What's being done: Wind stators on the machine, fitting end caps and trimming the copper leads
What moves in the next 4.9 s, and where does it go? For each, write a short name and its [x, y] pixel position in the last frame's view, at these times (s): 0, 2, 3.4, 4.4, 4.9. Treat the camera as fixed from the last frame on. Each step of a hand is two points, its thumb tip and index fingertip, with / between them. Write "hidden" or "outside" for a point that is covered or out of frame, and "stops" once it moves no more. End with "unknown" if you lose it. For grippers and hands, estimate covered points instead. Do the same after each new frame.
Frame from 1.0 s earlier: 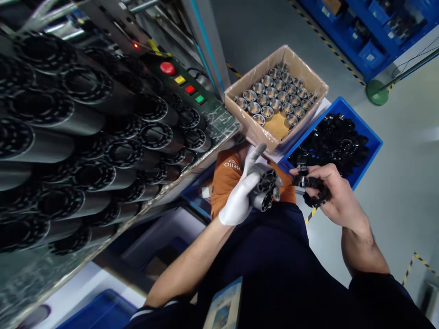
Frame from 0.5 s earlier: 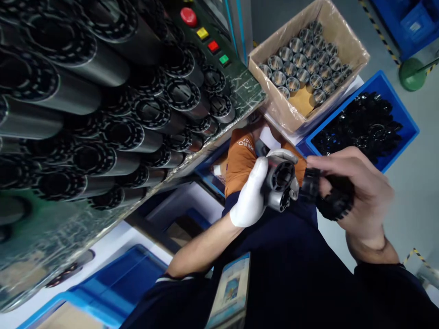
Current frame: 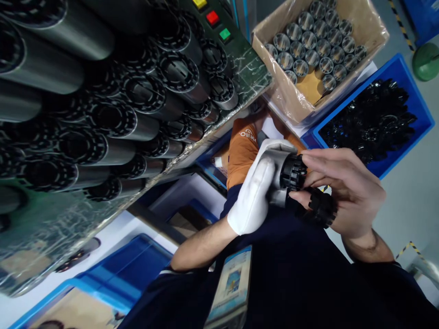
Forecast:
pair of steel stator cores: [277, 178] [282, 166] [280, 185] [286, 183] [275, 171]
black plastic end cap: [294, 172] [289, 153] hidden [273, 172] [256, 160]
black plastic end cap: [320, 207] [291, 182] hidden hidden hidden
black plastic end cap: hidden hidden [336, 138] [306, 178] [278, 159]
black plastic end cap: hidden [318, 199] hidden [328, 204] [320, 179]
left hand: [267, 155]/[292, 154] [276, 124]/[288, 137] [276, 165]/[289, 173] [281, 172]/[296, 158] [288, 155]/[281, 153]
right hand: [291, 194]/[310, 158] [288, 194]/[299, 172] [326, 140]/[327, 136] [302, 195]/[315, 165] [312, 180]/[306, 168]

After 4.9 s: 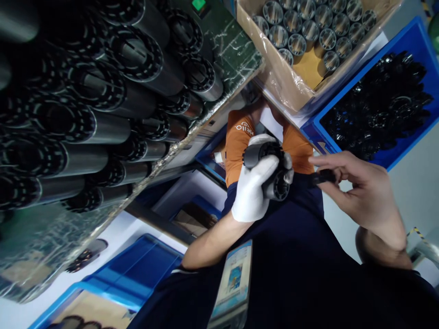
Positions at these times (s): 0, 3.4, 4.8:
pair of steel stator cores: [270, 171] outside hidden
left hand: [283, 152]/[276, 149] outside outside

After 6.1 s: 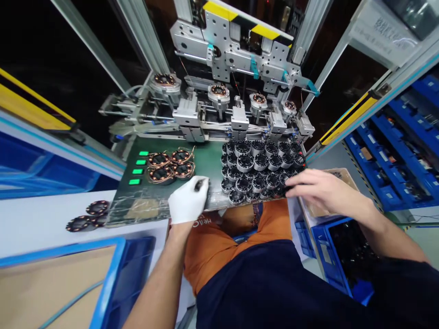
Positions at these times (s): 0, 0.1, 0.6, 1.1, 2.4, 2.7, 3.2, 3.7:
left hand: [205, 181]/[207, 181] [204, 181]/[205, 182] [200, 183]/[201, 183] [200, 183]/[201, 184] [202, 183]/[204, 184] [203, 183]/[205, 184] [203, 183]/[205, 184] [244, 183]/[229, 136]
right hand: [299, 192]/[287, 197] [282, 163]/[267, 167] [273, 158]/[262, 166] [271, 155]/[262, 164] [238, 163]/[236, 153] [244, 157]/[241, 150] [245, 159]/[243, 151] [277, 167]/[272, 152]

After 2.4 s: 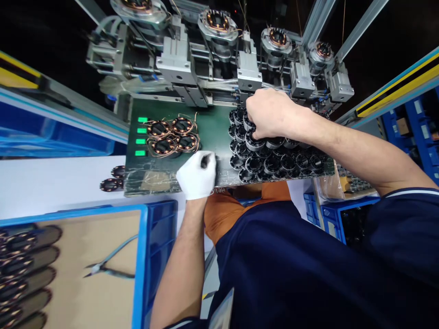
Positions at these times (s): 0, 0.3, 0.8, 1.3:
left hand: [209, 156]/[212, 157] [210, 156]/[213, 157] [211, 157]/[213, 157] [255, 160]/[236, 100]
right hand: [248, 137]/[245, 123] [255, 130]/[251, 120] [256, 133]/[254, 122] [296, 147]/[292, 127]

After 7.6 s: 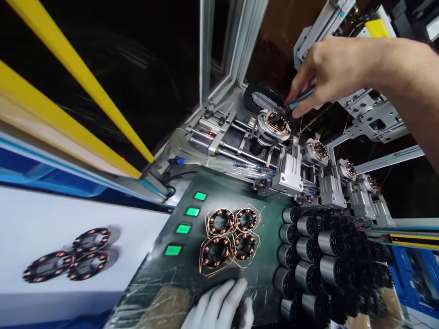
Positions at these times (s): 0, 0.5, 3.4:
blue-handled wire cutters: [296, 103] [298, 101] [395, 270]
copper-wound stator: [318, 149] [318, 149] [230, 282]
right hand: [293, 114]/[291, 99] [296, 110]/[295, 95] [246, 327]/[244, 293]

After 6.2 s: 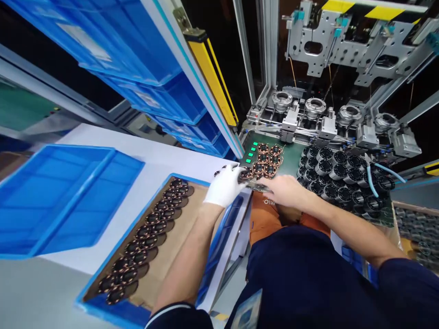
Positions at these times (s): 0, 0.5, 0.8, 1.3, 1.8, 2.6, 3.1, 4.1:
copper-wound stator: [268, 188] [263, 178] [263, 178] [263, 178] [263, 178] [263, 178] [263, 178] hidden
steel stator with black end caps: hidden hidden hidden [303, 189] [298, 156] [287, 109] [288, 92] [312, 126]
steel stator with black end caps: hidden hidden hidden [337, 195] [356, 165] [332, 119] [339, 104] [351, 134]
left hand: [246, 180]/[245, 170] [270, 183]/[271, 173] [281, 188]/[282, 179] [308, 196]/[310, 185] [306, 167]/[299, 143] [297, 117]/[290, 103] [298, 102]/[288, 82] [319, 137]/[307, 116]

